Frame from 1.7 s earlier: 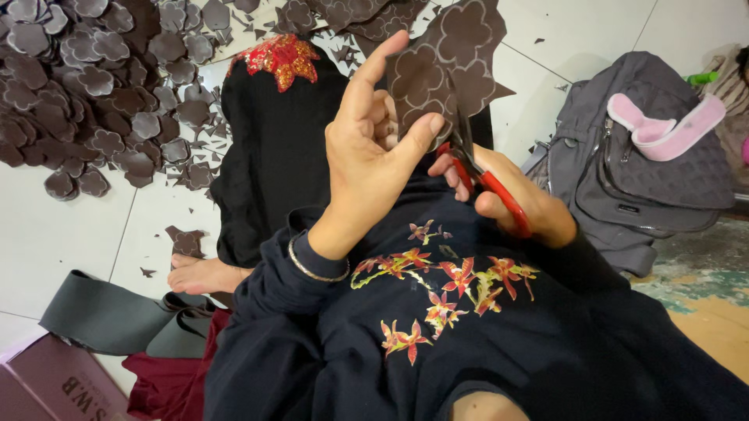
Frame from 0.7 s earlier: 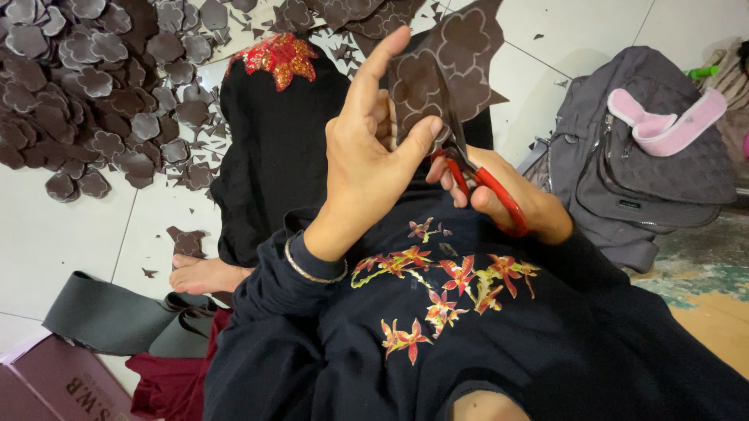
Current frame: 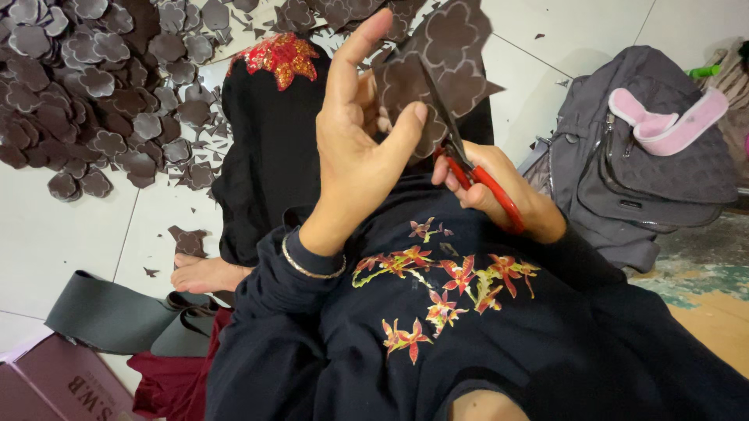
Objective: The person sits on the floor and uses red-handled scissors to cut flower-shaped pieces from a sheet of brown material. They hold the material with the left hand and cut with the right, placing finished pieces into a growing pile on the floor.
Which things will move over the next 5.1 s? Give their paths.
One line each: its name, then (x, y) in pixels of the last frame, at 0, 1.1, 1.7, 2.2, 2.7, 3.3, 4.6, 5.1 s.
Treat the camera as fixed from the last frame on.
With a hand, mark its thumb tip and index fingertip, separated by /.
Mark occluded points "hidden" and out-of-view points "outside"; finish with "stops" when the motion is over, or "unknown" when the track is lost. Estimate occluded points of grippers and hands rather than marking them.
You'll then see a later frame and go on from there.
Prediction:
red-handled scissors: (459, 152) (458, 150) (461, 156) (468, 156) (468, 154) (476, 149) (470, 148) (461, 153)
brown sheet with traced flowers: (437, 72) (439, 74) (444, 76) (452, 71) (448, 61) (455, 75) (450, 95) (444, 90)
left hand: (423, 104)/(380, 20) (428, 109)/(381, 37) (422, 99)/(386, 23) (433, 93)/(399, 25) (422, 92)/(390, 13) (421, 100)/outside (417, 112)/(377, 12) (408, 104)/outside
right hand: (481, 195)/(443, 180) (481, 179)/(441, 180) (482, 192)/(437, 177) (493, 190)/(444, 183) (496, 184)/(441, 178) (506, 184)/(453, 172) (517, 188)/(456, 169) (503, 182)/(456, 188)

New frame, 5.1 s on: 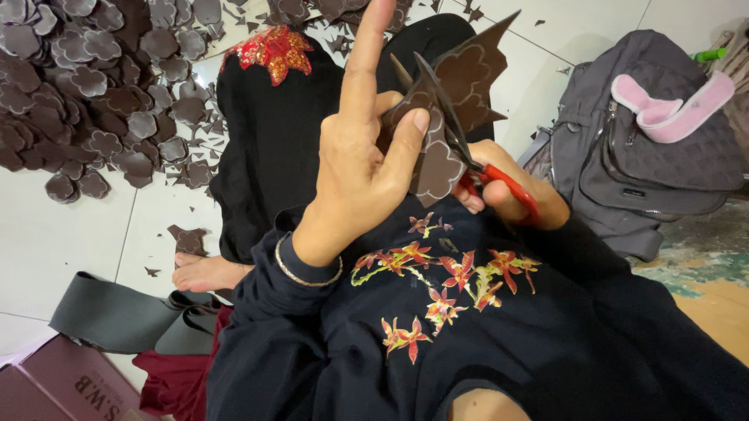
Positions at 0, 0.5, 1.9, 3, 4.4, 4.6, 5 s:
red-handled scissors: (466, 159) (464, 161) (470, 151) (479, 154) (535, 85) (547, 74) (601, 41)
brown sheet with traced flowers: (451, 99) (445, 97) (454, 106) hidden hidden (413, 51) (413, 51)
brown flower-shaped piece: hidden hidden hidden (403, 162) (434, 90) (455, 114) (488, 81)
left hand: (414, 112)/(362, 5) (416, 106)/(349, 13) (424, 121)/(367, 1) (415, 138)/(375, 12) (453, 95)/(453, 66) (463, 127)/(480, 107) (490, 73)/(490, 72)
right hand: (509, 191)/(460, 193) (504, 194)/(455, 200) (510, 191)/(467, 179) (523, 196)/(495, 183) (499, 116)/(482, 109) (500, 112)/(487, 100) (536, 82)/(538, 82)

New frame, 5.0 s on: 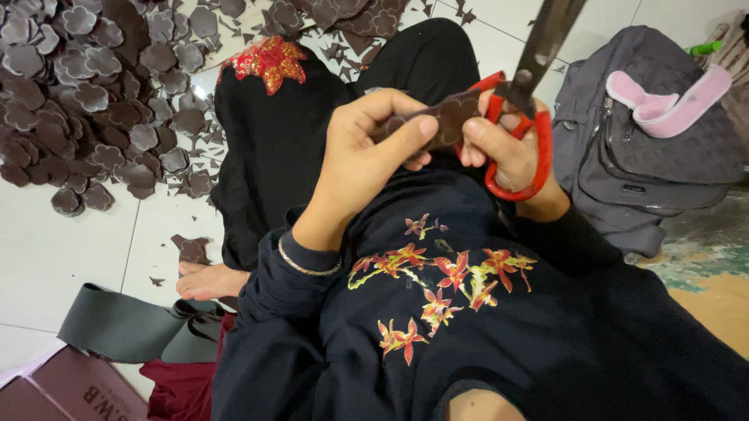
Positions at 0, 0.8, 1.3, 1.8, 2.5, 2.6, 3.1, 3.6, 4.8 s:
red-handled scissors: (517, 91) (558, 27) outside outside outside outside (631, 22) (637, 22) (582, 57)
brown flower-shaped piece: (433, 123) outside outside outside outside outside outside outside outside
left hand: (429, 121)/(431, 118) outside outside outside outside outside outside outside outside
right hand: (472, 121)/(475, 120) (601, 100)/(494, 65) outside/(535, 44) outside/(563, 50) outside/(649, 88) outside/(647, 89) outside/(602, 115) outside/(549, 94) (688, 112)/(564, 131)

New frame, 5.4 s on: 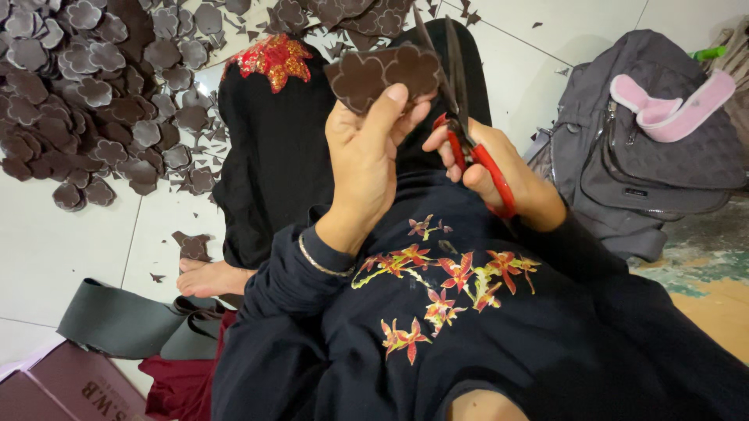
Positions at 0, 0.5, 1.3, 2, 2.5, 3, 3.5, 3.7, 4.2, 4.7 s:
red-handled scissors: (460, 129) (470, 114) (541, 88) (460, 128) (455, 133) (451, 129) (451, 129) (449, 128) (452, 128) (459, 127)
brown flower-shaped piece: (384, 76) (403, 90) (462, 106) (425, 58) (438, 65) (432, 60) (433, 60) (430, 60) (429, 63) (423, 76)
left hand: (394, 89)/(399, 77) (411, 107)/(407, 77) (449, 126)/(447, 92) (412, 87)/(396, 59) (428, 96)/(406, 63) (426, 92)/(402, 67) (425, 93)/(403, 63) stops
right hand: (478, 176)/(432, 145) (486, 156)/(437, 138) (494, 113)/(478, 121) (471, 189)/(428, 129) (477, 197)/(420, 135) (484, 190)/(427, 152) (487, 190)/(434, 155) (486, 191)/(434, 153) (487, 189)/(438, 152) (496, 181)/(457, 156)

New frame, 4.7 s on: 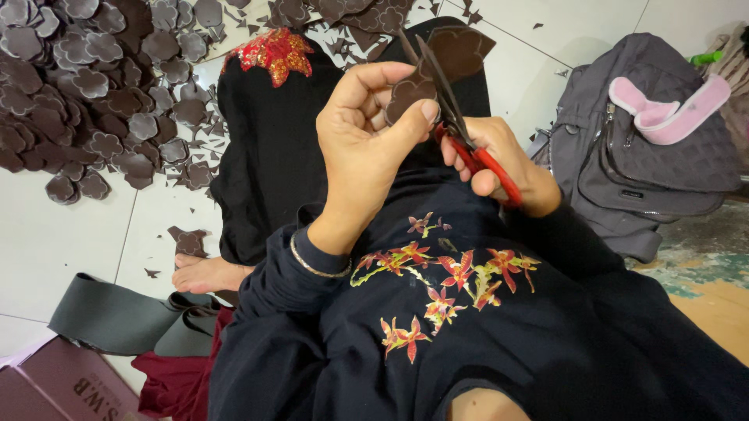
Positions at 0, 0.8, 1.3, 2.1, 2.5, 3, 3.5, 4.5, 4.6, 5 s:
red-handled scissors: (459, 131) (473, 133) (477, 133) (463, 140) (452, 137) (449, 141) (471, 122) (476, 83) (477, 83) (567, 30)
brown flower-shaped piece: (426, 82) (413, 103) (411, 102) (409, 93) (408, 86) (402, 91) (393, 96) (429, 107) (428, 108) (496, 63)
left hand: (426, 104)/(409, 72) (427, 116)/(393, 83) (422, 111)/(391, 81) (414, 105)/(398, 75) (416, 94)/(401, 71) (408, 99)/(395, 77) (396, 100)/(405, 83) (409, 117)/(418, 101) (415, 109)/(418, 95) (474, 78)/(462, 59)
right hand: (493, 185)/(457, 159) (520, 179)/(474, 161) (520, 173)/(480, 162) (496, 176)/(462, 175) (471, 169)/(447, 173) (467, 165)/(451, 179) (464, 142)/(451, 147) (443, 115)/(441, 117) (447, 108)/(443, 112) (507, 82)/(484, 89)

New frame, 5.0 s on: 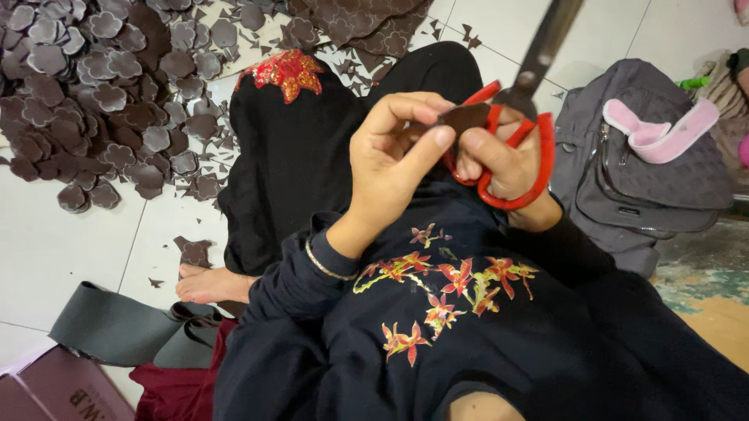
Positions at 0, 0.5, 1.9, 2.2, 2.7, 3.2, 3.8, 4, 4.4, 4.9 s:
red-handled scissors: (518, 96) (473, 125) (456, 158) (463, 157) (469, 149) (481, 137) (486, 127) (491, 118) (503, 118) (469, 142)
brown flower-shaped piece: (462, 119) (424, 117) (398, 131) (402, 130) (409, 127) hidden hidden hidden hidden hidden
brown piece with one traced flower: (384, 110) (384, 110) (384, 110) (384, 110) (384, 110) (384, 110) (402, 121) (403, 105) (452, 133) (432, 126)
left hand: (443, 133)/(433, 119) (421, 114)/(418, 92) (403, 128)/(356, 62) (407, 127)/(360, 61) (405, 122)/(375, 72) (147, 54)/(81, 57) (397, 117)/(391, 104) (410, 106)/(398, 99) (453, 142)/(451, 133) (435, 123)/(424, 117)
right hand: (473, 133)/(457, 137) (482, 177)/(446, 150) (484, 221)/(440, 180) (495, 220)/(456, 183) (497, 206)/(456, 177) (491, 182)/(470, 161) (483, 165)/(468, 151) (487, 152)/(469, 139) (470, 146)/(473, 140) (488, 196)/(439, 148)

